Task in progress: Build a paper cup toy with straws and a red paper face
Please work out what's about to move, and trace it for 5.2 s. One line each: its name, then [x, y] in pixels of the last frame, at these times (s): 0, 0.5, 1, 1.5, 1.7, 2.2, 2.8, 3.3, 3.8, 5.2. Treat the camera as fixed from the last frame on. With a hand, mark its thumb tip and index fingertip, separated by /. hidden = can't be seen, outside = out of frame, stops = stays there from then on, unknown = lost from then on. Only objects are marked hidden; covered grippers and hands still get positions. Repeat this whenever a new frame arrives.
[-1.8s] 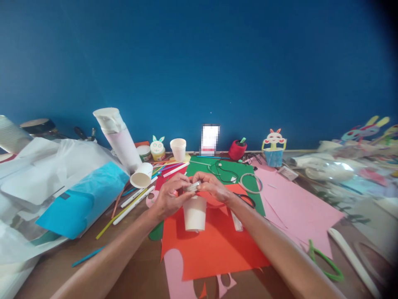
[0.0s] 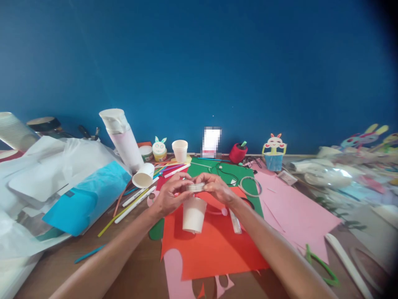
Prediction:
white paper cup with straws through it: [194, 216] [192, 216] [192, 216] [194, 216] [193, 214] [188, 212] [186, 215] [186, 220] [183, 221] [181, 222]
left hand: [192, 193]/[196, 185] [192, 194]/[196, 190] [193, 194]/[196, 189] [192, 193]/[196, 189] [193, 191]/[196, 185] [191, 187]/[197, 181] [196, 187]/[201, 182] [193, 186]/[197, 181] [195, 187]/[199, 182] [192, 184]/[198, 177]

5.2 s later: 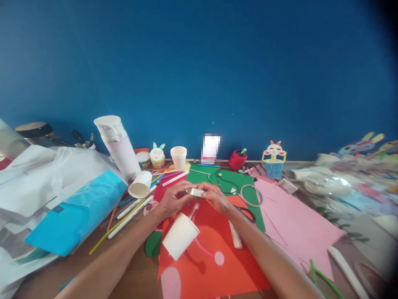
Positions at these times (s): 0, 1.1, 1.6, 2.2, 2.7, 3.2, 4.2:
right hand: [202, 195]/[199, 194] [200, 198]/[198, 198] [201, 199]/[197, 199] [200, 198]/[193, 194] [201, 199]/[191, 190] [203, 196]/[192, 188] [199, 190]/[198, 192]

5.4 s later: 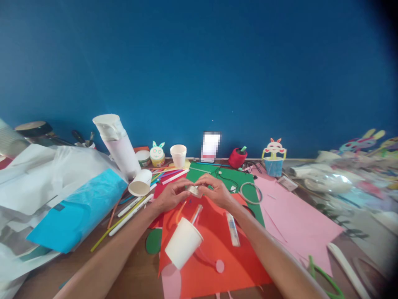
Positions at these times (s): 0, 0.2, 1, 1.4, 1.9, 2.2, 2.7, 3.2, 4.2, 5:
clear tape roll: [195, 191] [194, 192] [197, 189] [197, 190] [194, 192] [194, 192] [195, 192] [194, 194] [203, 188] [203, 189]
left hand: [191, 192]/[196, 186] [191, 193]/[196, 187] [192, 191]/[196, 187] [193, 192]/[196, 181] [194, 192]/[194, 191] [195, 191]/[192, 192] [190, 186]/[189, 188] [189, 185]/[189, 185] [188, 183]/[186, 184] [186, 180]/[185, 182]
right hand: [200, 188]/[195, 186] [199, 188]/[195, 190] [203, 184]/[200, 187] [201, 183]/[199, 184] [200, 185]/[197, 186] [199, 187]/[195, 188] [203, 181]/[196, 176] [197, 190]/[191, 182] [207, 185]/[208, 193] [207, 187]/[207, 189]

